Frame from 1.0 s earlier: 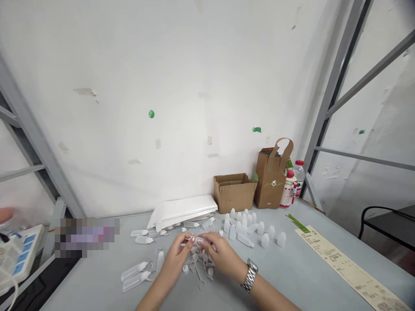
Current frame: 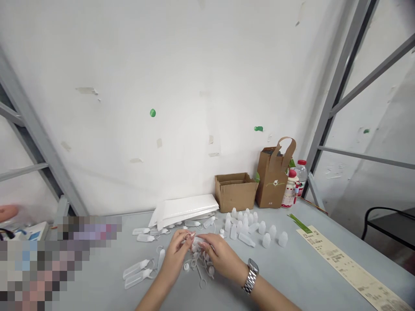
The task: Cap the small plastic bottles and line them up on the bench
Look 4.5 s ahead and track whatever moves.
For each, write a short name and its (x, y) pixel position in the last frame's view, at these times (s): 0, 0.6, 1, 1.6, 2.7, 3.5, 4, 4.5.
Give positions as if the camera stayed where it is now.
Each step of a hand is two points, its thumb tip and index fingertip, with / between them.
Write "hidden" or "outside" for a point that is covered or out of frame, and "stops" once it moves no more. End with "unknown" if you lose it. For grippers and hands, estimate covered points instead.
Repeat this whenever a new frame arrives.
small translucent plastic bottle: (200, 242) (199, 243) (200, 242) (200, 241) (200, 243) (200, 243) (203, 240) (215, 227)
white nozzle cap with loop: (193, 237) (192, 238) (193, 238) (193, 239) (194, 242) (193, 242) (193, 241) (184, 233)
left hand: (193, 235)/(197, 238) (193, 234)/(193, 247) (194, 235)/(193, 249) (195, 235)/(192, 253) (198, 242)/(198, 246) (197, 236)/(195, 250) (197, 236)/(193, 247) (188, 234)/(188, 231)
right hand: (202, 244)/(196, 243) (202, 246)/(199, 242) (204, 246)/(200, 242) (206, 242)/(198, 240) (203, 232)/(208, 249) (206, 243)/(197, 240) (210, 240)/(204, 238) (215, 231)/(216, 227)

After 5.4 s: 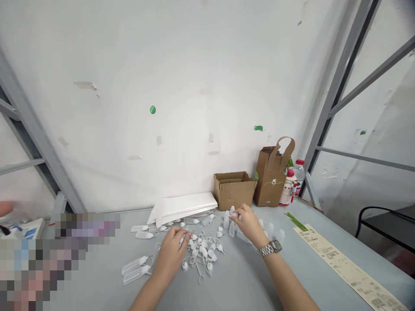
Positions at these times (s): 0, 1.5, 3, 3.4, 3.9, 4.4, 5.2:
small translucent plastic bottle: (207, 219) hidden (208, 228) (205, 229) (201, 236) stops
white nozzle cap with loop: hidden hidden (201, 236) (197, 235) (195, 240) (193, 238) (192, 237)
left hand: (188, 233)/(191, 234) (186, 232)/(184, 218) (199, 240)/(202, 253) (198, 238)/(197, 232) (196, 234)/(197, 251) (197, 235)/(195, 250) (193, 233)/(191, 249)
right hand: (232, 214)/(233, 216) (203, 223)/(201, 225) (215, 216)/(217, 224) (213, 219)/(212, 224) (207, 229)/(207, 231) (205, 231)/(203, 233) (202, 239)/(198, 236)

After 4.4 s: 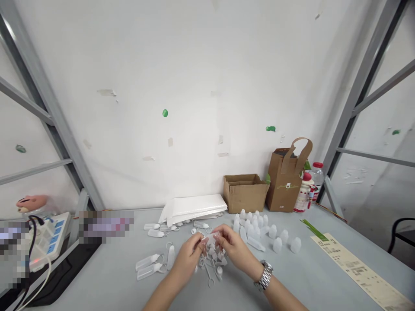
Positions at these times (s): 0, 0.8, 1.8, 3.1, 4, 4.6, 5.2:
small translucent plastic bottle: (210, 238) (210, 240) (216, 232) (245, 211) (266, 234) hidden hidden
white nozzle cap with loop: (203, 239) (201, 239) (194, 232) (189, 226) hidden hidden hidden
left hand: (207, 237)/(205, 251) (203, 234)/(201, 251) (198, 232)/(194, 245) (190, 228)/(187, 243) (194, 231)/(190, 217) (188, 229)/(188, 219) (133, 285)/(149, 248)
right hand: (215, 234)/(213, 235) (212, 241)/(208, 238) (225, 232)/(216, 228) (244, 212)/(242, 209) (268, 233)/(266, 233) (250, 215)/(247, 215) (233, 234)/(230, 238)

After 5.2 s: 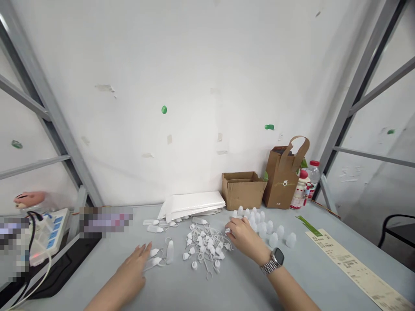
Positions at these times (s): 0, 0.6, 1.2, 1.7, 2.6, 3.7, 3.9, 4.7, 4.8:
pair of capped plastic bottles: (150, 258) (157, 245) (202, 230) (206, 241) (201, 236) stops
left hand: (133, 278)/(148, 244) (151, 251)/(161, 248) (210, 233)/(211, 228) (210, 247)/(214, 237) (202, 240)/(206, 229) stops
right hand: (230, 230)/(228, 234) (229, 232)/(228, 238) (219, 222)/(215, 226) (217, 226)/(219, 234) (218, 227)/(213, 225) (213, 230)/(214, 242) (213, 231)/(213, 239) stops

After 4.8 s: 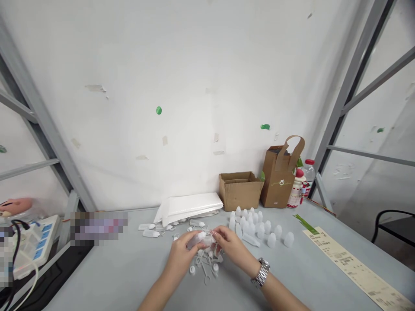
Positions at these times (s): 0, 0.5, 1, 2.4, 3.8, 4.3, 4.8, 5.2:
right hand: (211, 231)/(212, 240) (214, 229)/(214, 236) (219, 225)/(216, 229) (210, 233)/(216, 244) (212, 232)/(214, 240) (208, 240)/(208, 244) (210, 233)/(214, 244) (211, 235)/(211, 242)

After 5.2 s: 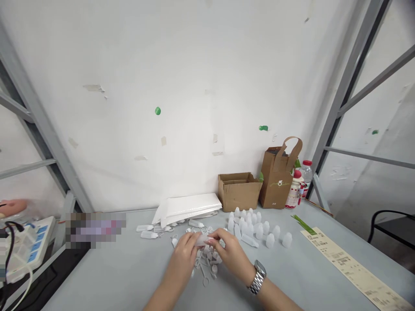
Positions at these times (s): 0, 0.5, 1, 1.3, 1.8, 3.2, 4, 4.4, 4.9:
pair of capped plastic bottles: (202, 241) (202, 244) (201, 241) (200, 242) (199, 244) (200, 239) (187, 230) (199, 233) (203, 239)
left hand: (193, 244)/(203, 234) (190, 245)/(203, 235) (188, 244)/(200, 233) (188, 244)/(200, 233) (188, 244)/(198, 232) (188, 243)/(196, 233) (188, 234)/(190, 228) (204, 238)/(205, 234) (210, 248)/(210, 249)
right hand: (209, 236)/(209, 243) (206, 236)/(209, 254) (206, 235)/(211, 251) (204, 240)/(213, 252) (205, 241)/(210, 250) (202, 243)/(205, 253) (221, 221)/(221, 232) (213, 229)/(208, 228) (213, 230)/(212, 233)

